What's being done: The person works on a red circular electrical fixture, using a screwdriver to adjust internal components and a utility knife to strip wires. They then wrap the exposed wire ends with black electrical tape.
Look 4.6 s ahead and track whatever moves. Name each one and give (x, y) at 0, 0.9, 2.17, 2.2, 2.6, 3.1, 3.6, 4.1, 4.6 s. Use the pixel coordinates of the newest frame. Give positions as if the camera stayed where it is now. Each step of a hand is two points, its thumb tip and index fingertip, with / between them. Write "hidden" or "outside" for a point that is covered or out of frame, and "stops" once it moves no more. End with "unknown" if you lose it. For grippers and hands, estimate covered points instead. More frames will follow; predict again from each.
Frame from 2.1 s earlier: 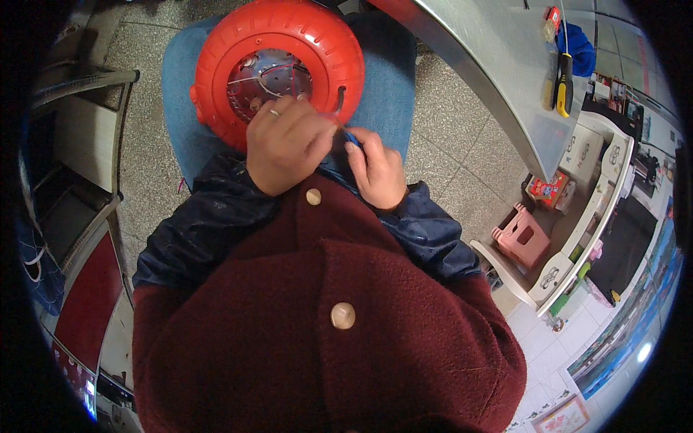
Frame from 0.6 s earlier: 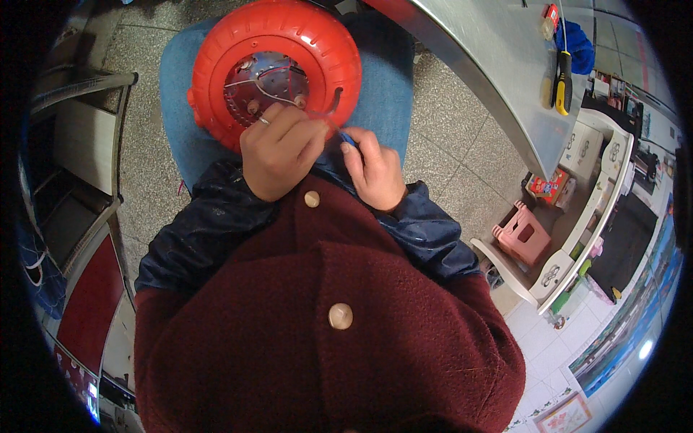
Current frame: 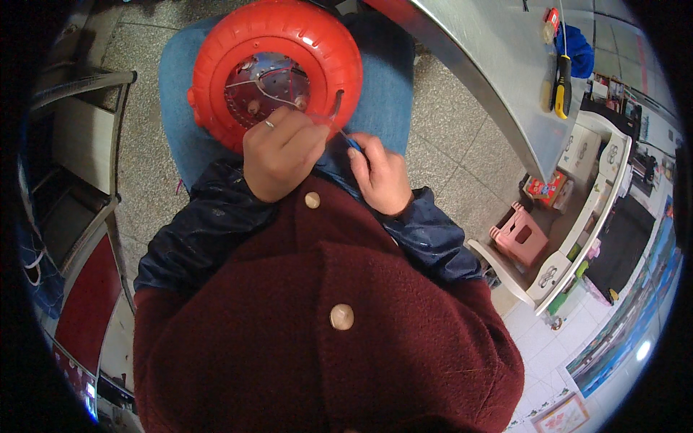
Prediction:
blue utility knife: (354, 145) (353, 143) (371, 105) (372, 106) (367, 100) (372, 97) (367, 100) (363, 102) (373, 88)
left hand: (316, 134)/(323, 128) (321, 129)/(317, 127) (323, 129)/(321, 126) (325, 129)/(322, 125) (328, 129)/(324, 130) (337, 136)/(317, 129) (331, 120)/(322, 123) (332, 127)/(326, 127) (333, 163)/(322, 168)
right hand: (347, 151)/(350, 135) (345, 150)/(349, 133) (346, 104)/(339, 117) (344, 102)/(338, 116) (334, 106)/(332, 115) (341, 99)/(343, 114) (335, 103)/(336, 115) (332, 111)/(331, 117) (343, 87)/(341, 97)

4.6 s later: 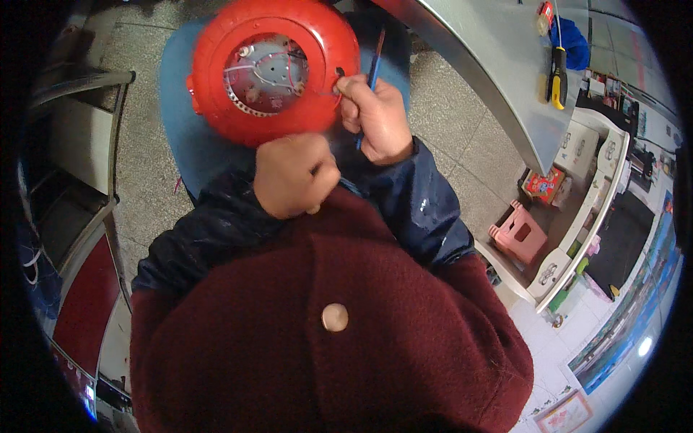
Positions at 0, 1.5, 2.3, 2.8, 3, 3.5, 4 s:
blue utility knife: (371, 82) (414, 161) (381, 125) (413, 119) (397, 129) (418, 118) (385, 119)
left hand: (332, 156)/(321, 161) (335, 87)/(352, 84) (342, 98)/(358, 79) (347, 94)/(352, 88) (347, 95)/(353, 87) (353, 94)/(357, 91) (355, 97)/(356, 91)
right hand: (341, 81)/(340, 91) (386, 162)/(380, 161) (358, 107)/(366, 90) (368, 110)/(372, 103) (368, 106)/(373, 95) (372, 103)/(381, 94) (368, 106)/(368, 104)

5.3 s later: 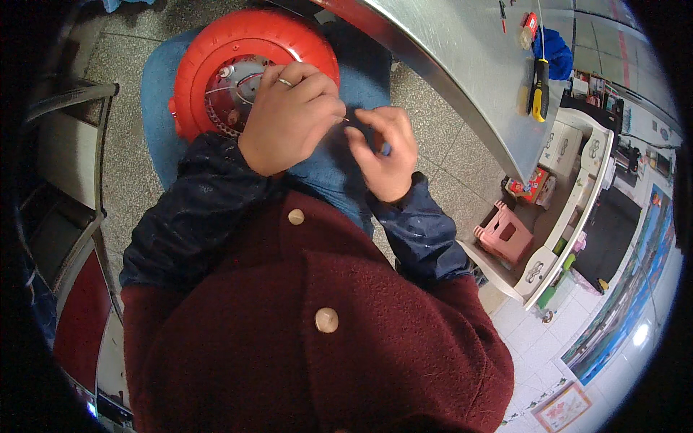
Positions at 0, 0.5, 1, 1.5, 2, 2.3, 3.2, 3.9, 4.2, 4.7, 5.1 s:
blue utility knife: (386, 148) (366, 132) (345, 147) (341, 145) (341, 145) (341, 146) (334, 144) (346, 156) (362, 125) (347, 112) (348, 106)
left hand: (332, 116)/(334, 113) (324, 118)/(324, 104) (313, 129)/(306, 128) (307, 129)/(301, 131) (308, 131)/(299, 136) (311, 134)/(303, 135) (304, 135)/(300, 138) (300, 135)/(298, 137) (308, 131)/(303, 125) (312, 122)/(305, 123) (313, 122)/(305, 121)
right hand: (348, 129)/(355, 114) (347, 119)/(344, 130) (338, 153)/(339, 145) (337, 151)/(340, 138) (336, 153)/(339, 139) (335, 150)/(338, 136) (329, 151)/(330, 136) (337, 161)/(339, 147) (343, 124)/(332, 126) (322, 109)/(318, 118) (318, 112)/(314, 117)

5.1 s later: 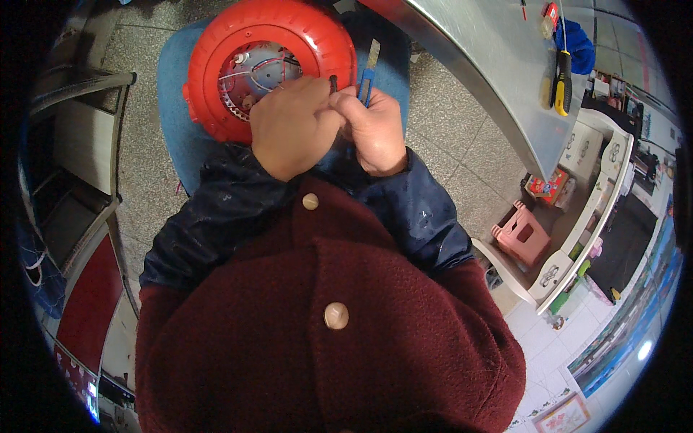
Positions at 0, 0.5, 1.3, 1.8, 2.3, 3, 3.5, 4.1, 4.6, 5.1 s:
blue utility knife: (365, 91) (368, 101) (361, 138) (373, 112) (376, 117) (546, 156) (529, 59) stops
left hand: (328, 107)/(320, 106) (311, 128)/(305, 126) (336, 96)/(346, 86) (339, 100)/(346, 97) (336, 106)/(351, 102) (343, 98)/(353, 86) (343, 109)/(347, 96) (325, 100)/(328, 93) (329, 104)/(332, 95) (316, 92)/(317, 88)
right hand: (334, 97)/(329, 103) (347, 94)/(333, 103) (372, 103)/(342, 109) (356, 111)/(353, 111) (358, 121)/(354, 123) (506, 108)/(514, 113) (482, 69)/(516, 52) (355, 103)/(353, 98) (352, 103)/(353, 101) (338, 100)/(339, 92)

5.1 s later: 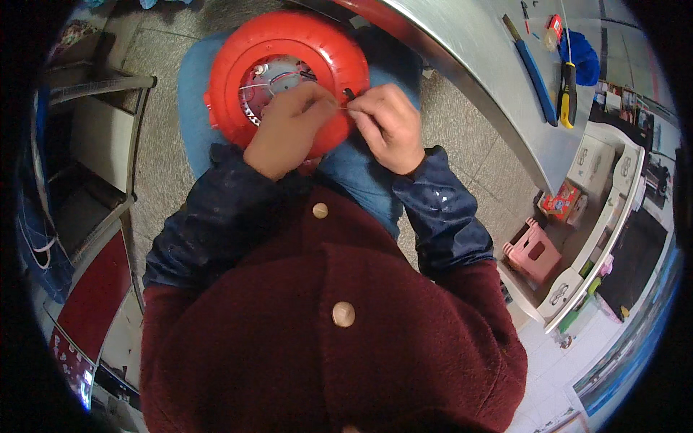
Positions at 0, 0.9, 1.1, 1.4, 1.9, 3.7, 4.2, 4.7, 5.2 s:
left hand: (331, 106)/(332, 102) (328, 99)/(339, 127) (342, 108)/(343, 127) (342, 123)/(336, 123) (320, 102)/(325, 119) (328, 122)/(325, 113) (326, 111)/(330, 126) (321, 129)/(327, 114) (360, 122)/(363, 107)
right hand: (352, 114)/(352, 107) (354, 115)/(355, 109) (354, 116)/(355, 110) (354, 115)/(354, 109) (350, 112)/(352, 107) (346, 117)/(351, 110) (345, 114)/(349, 111) (344, 125)/(362, 103) (373, 126)/(378, 116)

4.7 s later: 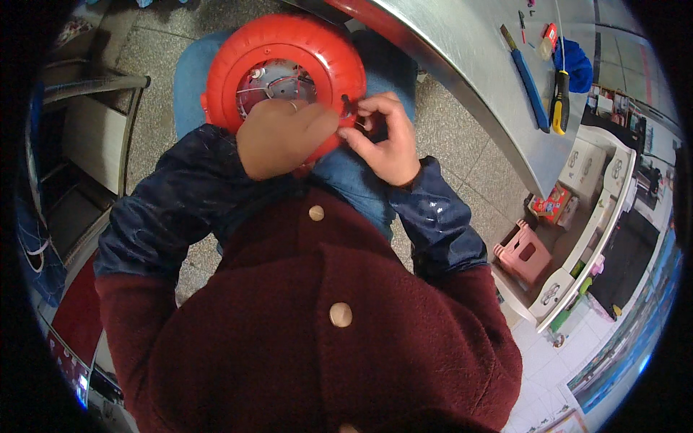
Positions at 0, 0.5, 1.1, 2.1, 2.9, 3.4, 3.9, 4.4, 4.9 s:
red circular electrical fixture: (285, 89) (286, 89) (286, 88) (283, 89) (282, 90) (281, 90) (280, 89) (303, 92) (413, 110)
left hand: (318, 133)/(324, 119) (357, 127)/(361, 113) (359, 123)/(360, 117) (357, 122)/(358, 117) (356, 123)/(358, 116) (355, 125)/(357, 116) (342, 129)/(337, 126) (176, 85)/(166, 77) (224, 142)/(221, 142)
right hand: (340, 130)/(359, 109) (369, 131)/(374, 121) (372, 134)/(379, 118) (371, 126)/(372, 117) (367, 129)/(371, 123) (363, 134)/(371, 120) (362, 128)/(366, 123) (424, 111)/(405, 114) (460, 110)/(461, 107)

